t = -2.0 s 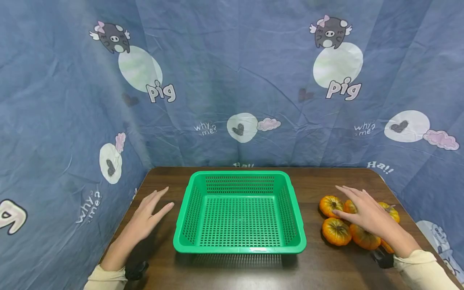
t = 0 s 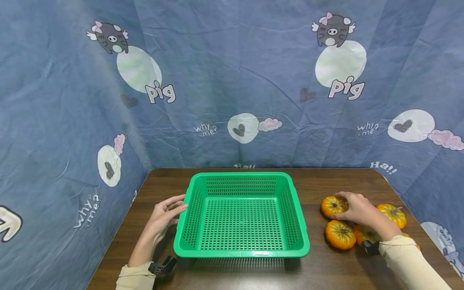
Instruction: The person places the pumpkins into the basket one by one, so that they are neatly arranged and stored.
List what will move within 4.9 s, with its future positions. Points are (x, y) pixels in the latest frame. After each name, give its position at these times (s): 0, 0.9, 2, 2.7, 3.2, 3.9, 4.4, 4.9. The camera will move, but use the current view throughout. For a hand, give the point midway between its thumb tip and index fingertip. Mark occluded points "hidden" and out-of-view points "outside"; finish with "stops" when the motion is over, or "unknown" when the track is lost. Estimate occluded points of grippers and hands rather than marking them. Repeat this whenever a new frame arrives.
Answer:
small orange pumpkin: (334, 207) (327, 198) (296, 190) (275, 191) (258, 193) (237, 199) (228, 201) (220, 204)
right hand: (324, 206) (318, 195) (287, 189) (267, 189) (249, 191) (228, 198) (219, 200) (211, 203)

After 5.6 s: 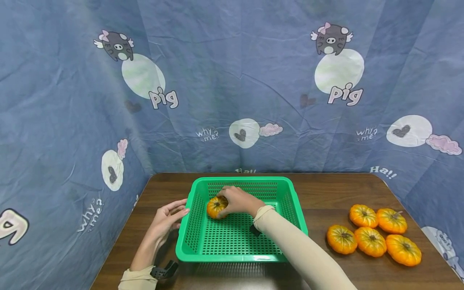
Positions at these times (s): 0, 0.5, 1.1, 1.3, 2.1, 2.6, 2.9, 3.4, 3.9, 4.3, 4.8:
right hand: (209, 206) (211, 206) (218, 199) (223, 197) (260, 183) (292, 181) (310, 187) (336, 202) (349, 210) stops

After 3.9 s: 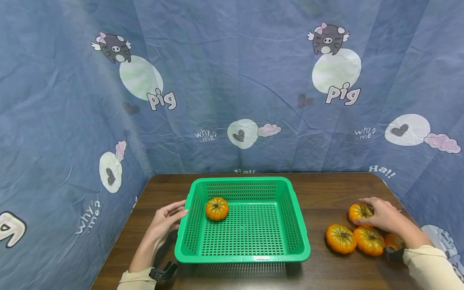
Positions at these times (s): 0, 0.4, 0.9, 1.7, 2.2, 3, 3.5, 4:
small orange pumpkin: (361, 214) (361, 215) (359, 212) (348, 204) (336, 201) (314, 197) (301, 194) (284, 195)
right hand: (348, 209) (351, 212) (348, 210) (337, 202) (325, 199) (305, 195) (291, 192) (273, 193)

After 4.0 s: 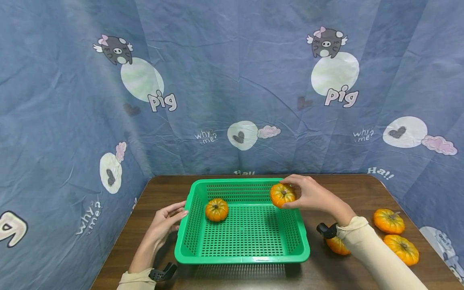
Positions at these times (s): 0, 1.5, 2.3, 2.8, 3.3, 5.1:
small orange pumpkin: (283, 196) (251, 203) (242, 208) stops
right hand: (273, 194) (241, 202) (232, 207) (230, 207) (230, 208) (256, 195)

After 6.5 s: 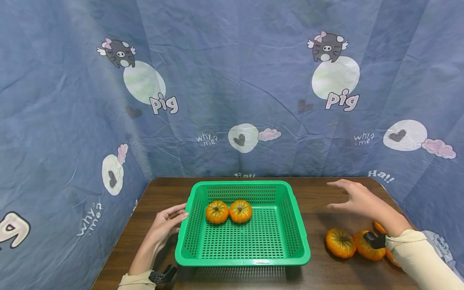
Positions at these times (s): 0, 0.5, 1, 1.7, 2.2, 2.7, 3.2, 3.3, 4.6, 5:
orange pumpkin with stem: (386, 226) (386, 226) (386, 226) (386, 226) (388, 223) (385, 221) (375, 214) (372, 213) (330, 201) (317, 197)
right hand: (319, 195) (345, 201) (365, 209) (382, 215) (380, 218) (376, 216) (366, 210) (363, 209) (320, 199) (309, 196)

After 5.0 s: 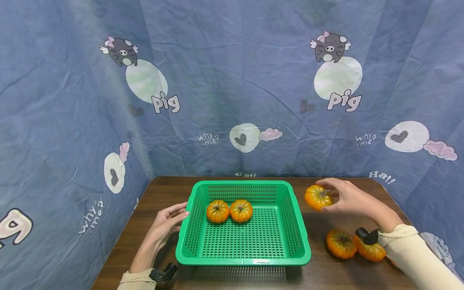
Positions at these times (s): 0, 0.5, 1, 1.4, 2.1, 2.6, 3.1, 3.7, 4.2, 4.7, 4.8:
orange pumpkin with stem: (318, 197) (303, 196) (288, 195) (277, 195) (267, 204) (264, 209) stops
right hand: (310, 196) (294, 195) (278, 194) (267, 195) (258, 205) (255, 210) (254, 213) (253, 211) (254, 203) (260, 195) (262, 195)

